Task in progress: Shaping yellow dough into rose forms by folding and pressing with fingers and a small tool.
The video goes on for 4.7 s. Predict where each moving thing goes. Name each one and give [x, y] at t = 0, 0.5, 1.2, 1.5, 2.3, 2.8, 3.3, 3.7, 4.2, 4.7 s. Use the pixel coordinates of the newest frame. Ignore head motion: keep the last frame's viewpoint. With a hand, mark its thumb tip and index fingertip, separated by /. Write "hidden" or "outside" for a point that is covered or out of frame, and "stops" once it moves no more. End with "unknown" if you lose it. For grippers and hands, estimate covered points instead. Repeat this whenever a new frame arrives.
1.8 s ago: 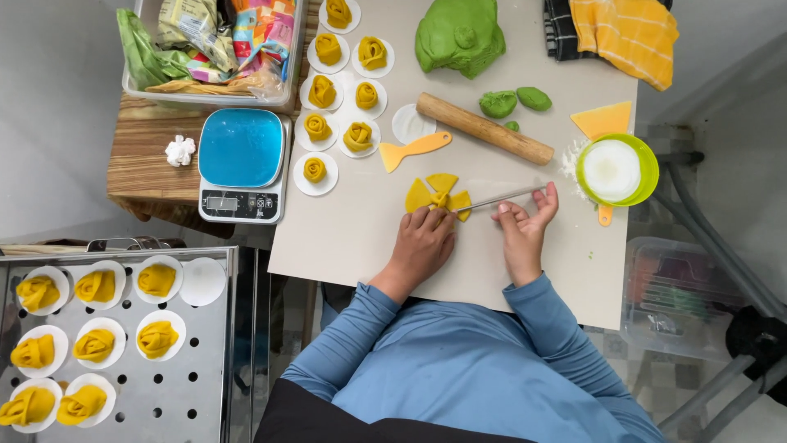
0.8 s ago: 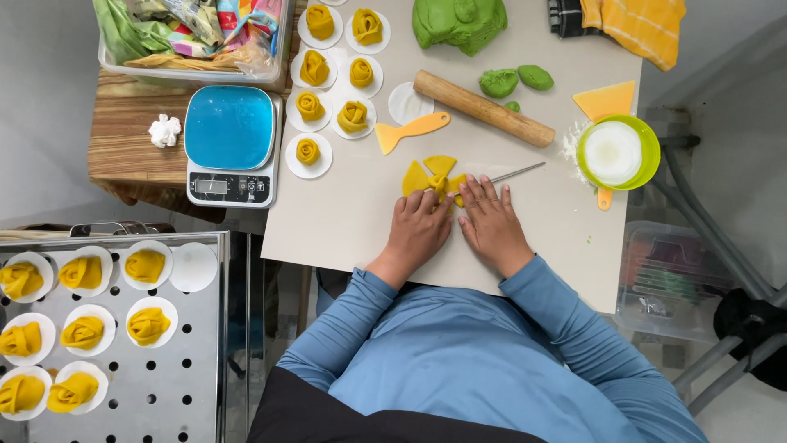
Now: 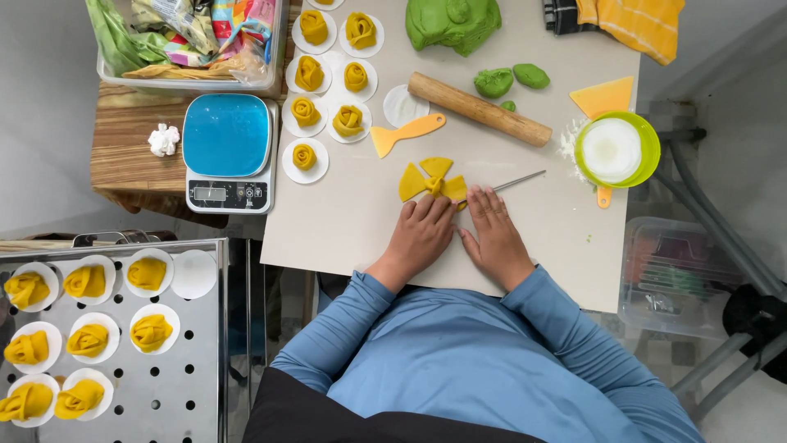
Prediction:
thin metal rod: [499, 188] [504, 195] [508, 214] [511, 232] [492, 217] [498, 213] [490, 207] [492, 206] [496, 184] [492, 161]
left hand: [451, 226]/[455, 205] [447, 225]/[456, 204] [448, 228]/[460, 217] [448, 227]/[459, 214] [440, 221]/[445, 201] [438, 216]/[438, 194] [436, 212]/[432, 189] stops
right hand: [461, 230]/[466, 194] [465, 234]/[466, 201] [478, 221]/[481, 213] [487, 232]/[495, 229] [473, 207]/[479, 207] [476, 203]/[483, 206] [466, 199]/[472, 199] [439, 229]/[455, 190] [432, 213]/[461, 174] [432, 212]/[457, 156]

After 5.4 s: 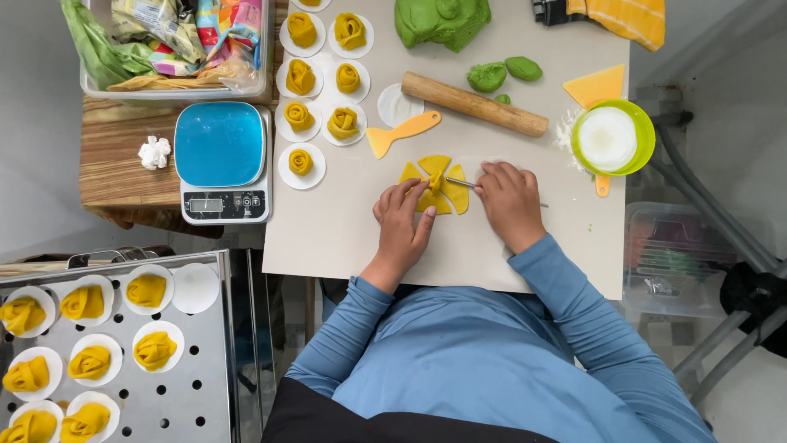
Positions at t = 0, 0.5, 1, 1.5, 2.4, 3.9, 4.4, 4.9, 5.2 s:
thin metal rod: [497, 192] [488, 202] [487, 200] [495, 187] [495, 196] [499, 175] [502, 161] [508, 151] [508, 151]
right hand: [473, 189]/[482, 186] [469, 189]/[468, 186] [446, 209]/[453, 177] [437, 197]/[462, 162] [464, 180]/[470, 182] [459, 153]/[472, 164] [464, 136]/[477, 144] [457, 161]/[462, 160] [456, 162]/[461, 165]

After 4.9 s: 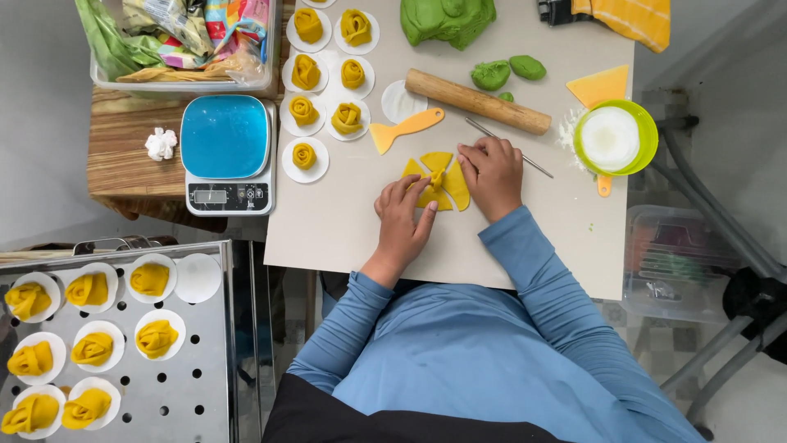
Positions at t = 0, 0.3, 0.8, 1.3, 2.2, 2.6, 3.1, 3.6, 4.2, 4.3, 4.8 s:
left hand: [434, 202]/[430, 180] [435, 202]/[431, 180] [437, 199]/[432, 179] [437, 199]/[432, 179] [436, 199]/[430, 179] [436, 198]/[429, 179] [457, 215]/[429, 198] [438, 200]/[433, 195] [416, 196]/[419, 195] [416, 193]/[419, 192] [422, 184]/[422, 182]
right hand: [460, 156]/[465, 155] [460, 156]/[464, 160] [456, 156]/[461, 160] [457, 158]/[465, 162] [447, 171]/[455, 177] [452, 163]/[456, 156] [452, 172]/[445, 169] [452, 182]/[447, 168] [445, 192]/[448, 188] stops

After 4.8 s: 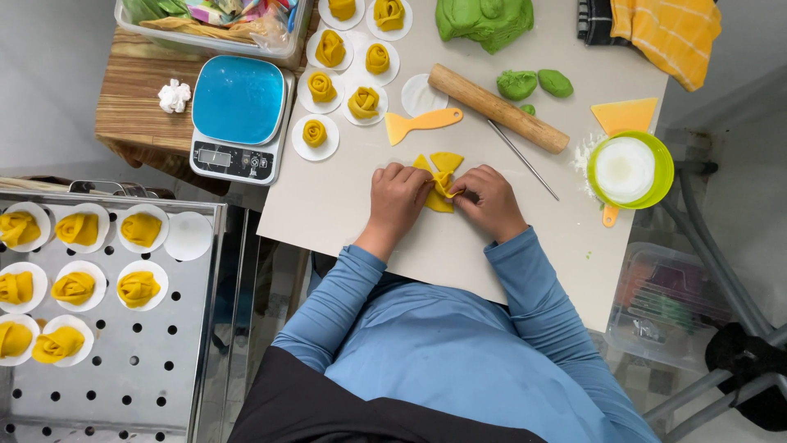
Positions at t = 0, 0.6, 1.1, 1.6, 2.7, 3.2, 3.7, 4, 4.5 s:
left hand: [428, 181]/[429, 179] [428, 180]/[431, 179] [429, 180]/[431, 179] [428, 178]/[427, 178] [439, 185]/[443, 182] [441, 188]/[446, 181] [443, 189]/[449, 181] [438, 188]/[444, 174] [436, 190]/[441, 171]
right hand: [446, 195]/[451, 193] [452, 187]/[457, 183] [455, 176]/[457, 176] [456, 178]/[458, 176] [460, 174]/[461, 175] [461, 170]/[461, 169] [460, 159]/[455, 163] [460, 167]/[454, 168] [456, 179]/[450, 171]

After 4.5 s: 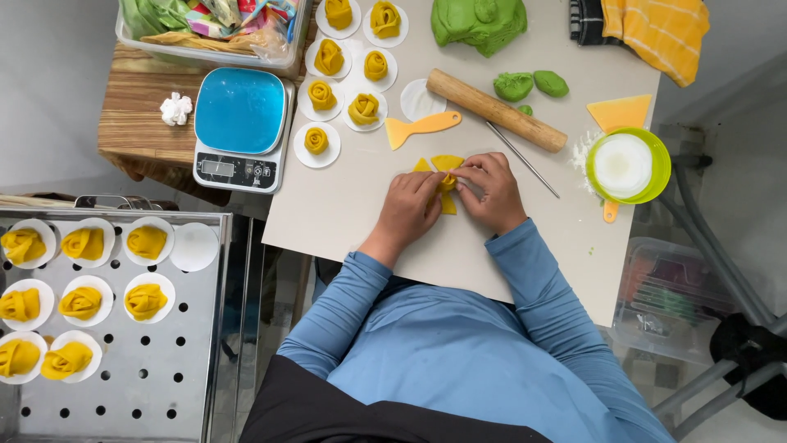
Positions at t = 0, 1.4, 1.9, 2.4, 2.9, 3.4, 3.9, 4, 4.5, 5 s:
right hand: [458, 182]/[453, 174] [456, 176]/[459, 159] [451, 181]/[461, 148] [454, 181]/[451, 167] [455, 182]/[454, 181] [468, 178]/[463, 166] [460, 173]/[455, 167] [460, 172]/[455, 167] [461, 168]/[462, 169] [458, 176]/[458, 180]

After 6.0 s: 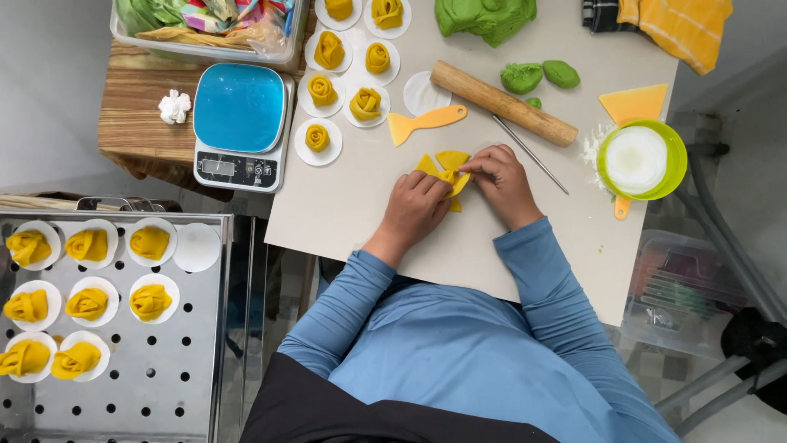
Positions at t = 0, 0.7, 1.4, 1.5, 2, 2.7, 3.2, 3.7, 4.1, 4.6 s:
right hand: [465, 172]/[464, 171] [463, 169]/[461, 167] [465, 174]/[467, 171] [469, 168]/[471, 169] [452, 159]/[456, 157] [447, 167]/[453, 127] [456, 177]/[460, 170] [455, 180]/[457, 178] [457, 178]/[463, 178] [457, 180]/[460, 171]

